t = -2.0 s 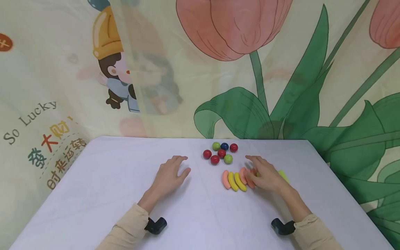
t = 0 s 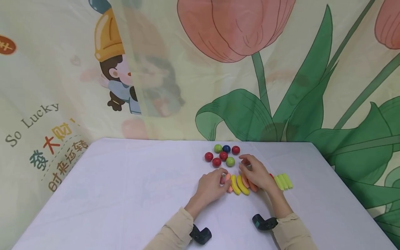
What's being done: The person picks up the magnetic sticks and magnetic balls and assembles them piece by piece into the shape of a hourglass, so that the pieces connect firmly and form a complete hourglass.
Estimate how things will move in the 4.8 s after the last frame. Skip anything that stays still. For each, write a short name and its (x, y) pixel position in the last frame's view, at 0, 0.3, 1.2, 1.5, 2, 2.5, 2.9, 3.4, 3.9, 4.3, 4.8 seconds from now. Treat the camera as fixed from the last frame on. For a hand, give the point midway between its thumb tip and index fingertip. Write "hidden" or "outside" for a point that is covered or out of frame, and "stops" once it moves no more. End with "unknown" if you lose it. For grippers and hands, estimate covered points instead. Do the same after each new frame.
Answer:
pink curved magnetic stick: (227, 183) (227, 183) (223, 185) (218, 184) (211, 184) (201, 185) (193, 185) (191, 185) stops
left hand: (228, 178) (228, 178) (223, 178) (219, 178) (212, 178) (202, 178) (194, 178) stops
right hand: (239, 163) (237, 162) (236, 162) (236, 163) (236, 163) (234, 162) (233, 162) (232, 162) stops

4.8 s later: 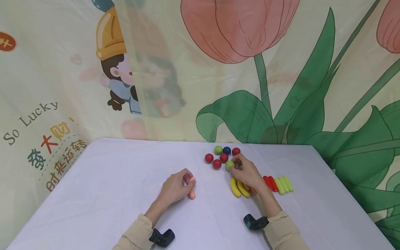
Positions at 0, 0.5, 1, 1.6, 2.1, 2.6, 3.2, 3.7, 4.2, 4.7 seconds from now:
pink curved magnetic stick: (191, 189) (191, 189) (191, 189) (193, 191) (197, 194) (197, 195) (195, 198) (189, 194) stops
green magnetic ball: (229, 166) (227, 166) (222, 167) (216, 170) (209, 174) (204, 178) (201, 181) (195, 178) stops
left hand: (192, 181) (192, 181) (192, 181) (194, 182) (198, 186) (198, 186) (200, 182) (194, 179) stops
right hand: (230, 165) (228, 166) (222, 167) (215, 170) (209, 174) (204, 179) (202, 180) (220, 176) (230, 178) (231, 183)

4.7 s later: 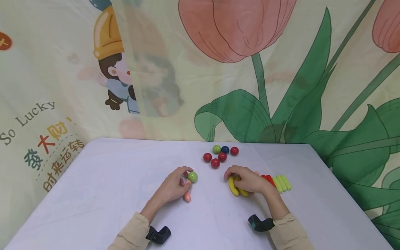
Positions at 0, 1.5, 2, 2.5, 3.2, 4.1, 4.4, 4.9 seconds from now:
pink curved magnetic stick: (186, 192) (187, 193) (186, 194) (187, 195) (191, 198) hidden hidden (193, 200)
yellow curved magnetic stick: (233, 186) (224, 182) (220, 181) (218, 179) (215, 179) (212, 181) stops
right hand: (229, 182) (222, 184) (219, 183) (218, 181) (215, 181) (212, 183) stops

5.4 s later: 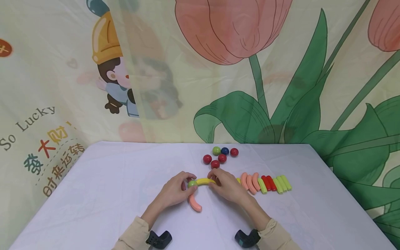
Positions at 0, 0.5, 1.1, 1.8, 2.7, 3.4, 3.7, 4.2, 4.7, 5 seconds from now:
red magnetic ball: (215, 165) (215, 165) (215, 165) (215, 165) (216, 167) (219, 169) (219, 171) (219, 174) (218, 176) (219, 178)
left hand: (195, 184) (196, 184) (196, 184) (196, 184) (197, 181) (206, 182) stops
right hand: (207, 183) (207, 181) (207, 179) (213, 168) (213, 167) (215, 170) (215, 172) (215, 175) (215, 177) (216, 180)

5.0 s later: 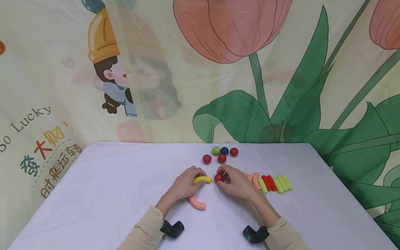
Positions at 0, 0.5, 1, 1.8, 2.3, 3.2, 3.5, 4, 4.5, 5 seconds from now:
red magnetic ball: (219, 178) (218, 181) (216, 181) (214, 181) (214, 182) (214, 181) (214, 181) (213, 181) stops
yellow curved magnetic stick: (240, 185) (240, 185) (240, 185) (240, 185) (240, 185) (232, 186) (230, 185) (227, 184) (225, 183) (226, 179)
right hand: (216, 180) (215, 183) (214, 183) (214, 182) (229, 176) (231, 187) (228, 187) (225, 187) (224, 186) (225, 182)

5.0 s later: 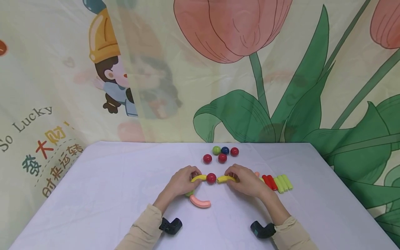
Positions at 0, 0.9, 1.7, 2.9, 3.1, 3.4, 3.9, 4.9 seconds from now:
yellow curved magnetic stick: (226, 178) (225, 177) (226, 182) (221, 184) (221, 184) (221, 184) (221, 184) (217, 183)
left hand: (200, 179) (200, 180) (206, 198) (208, 204) (208, 204) (210, 193) (200, 175) (195, 179)
right hand: (225, 181) (223, 180) (228, 184) (220, 189) (220, 189) (219, 189) (219, 188) (225, 174)

